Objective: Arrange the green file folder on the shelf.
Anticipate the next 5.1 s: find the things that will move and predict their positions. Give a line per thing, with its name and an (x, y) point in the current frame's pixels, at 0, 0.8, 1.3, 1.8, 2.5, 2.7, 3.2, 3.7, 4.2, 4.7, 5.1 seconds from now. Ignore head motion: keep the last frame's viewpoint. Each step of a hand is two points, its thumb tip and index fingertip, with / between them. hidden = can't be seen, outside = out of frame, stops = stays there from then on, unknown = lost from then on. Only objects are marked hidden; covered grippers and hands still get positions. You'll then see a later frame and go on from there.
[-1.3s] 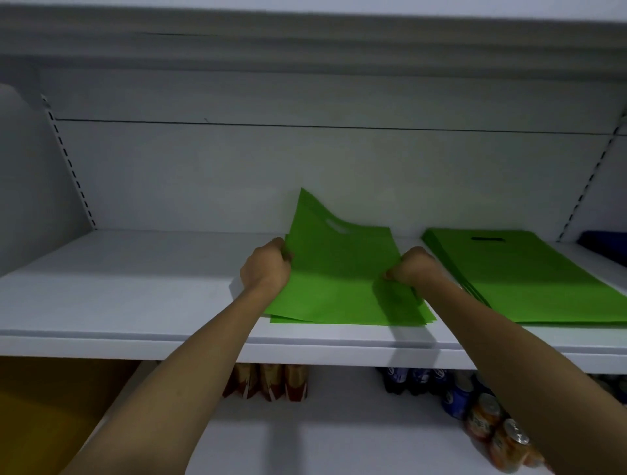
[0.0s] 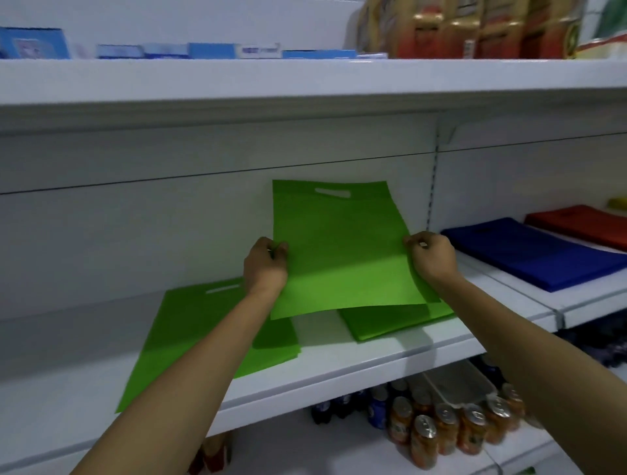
green flat bag with cut-out handle: (345, 249) (387, 263) (389, 286) (401, 281) (401, 279) (396, 283) (396, 283) (396, 283) (396, 283) (396, 283) hidden
green flat bag with cut-out handle: (201, 328) (201, 328) (201, 328) (201, 328) (201, 328) (201, 328) (225, 326) (236, 327) (251, 293) (300, 263) (364, 254)
left hand: (281, 241)/(276, 253) (337, 260)/(333, 271) (339, 285)/(327, 274) (417, 332)/(391, 299) (415, 316)/(389, 296) (352, 276)/(342, 270) (181, 316)/(166, 308) (177, 319)/(162, 319) (184, 279)/(178, 278) (240, 251)/(232, 254) (312, 236)/(303, 241)
right hand: (411, 239)/(407, 240) (444, 251)/(441, 247) (448, 275)/(444, 267) (467, 314)/(444, 292) (457, 295)/(440, 285) (386, 265)/(382, 261) (275, 293)/(280, 285) (276, 315)/(289, 293) (291, 299)/(306, 282) (347, 257)/(363, 264) (424, 239)/(431, 250)

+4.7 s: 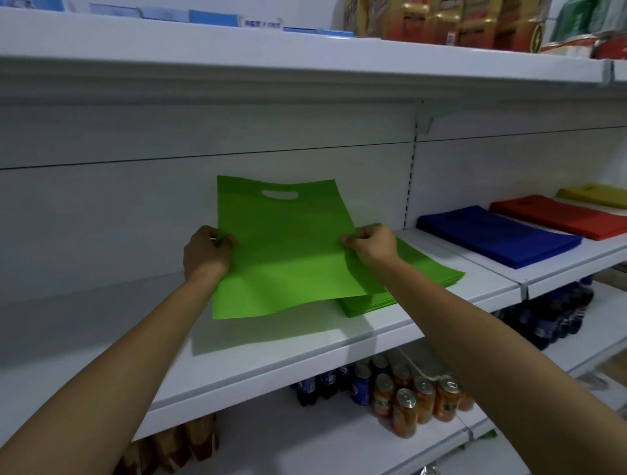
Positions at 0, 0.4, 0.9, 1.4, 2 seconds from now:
green flat bag with cut-out handle: (288, 247) (359, 235) (375, 247) (376, 263) (378, 263)
left hand: (231, 234)/(222, 237) (301, 219)/(292, 224) (312, 231)/(311, 234) (320, 255)/(320, 258) (333, 263)/(323, 262)
right hand: (337, 238)/(352, 245) (407, 221)/(414, 231) (417, 231)/(416, 235) (414, 247)/(417, 251) (416, 252)/(415, 257)

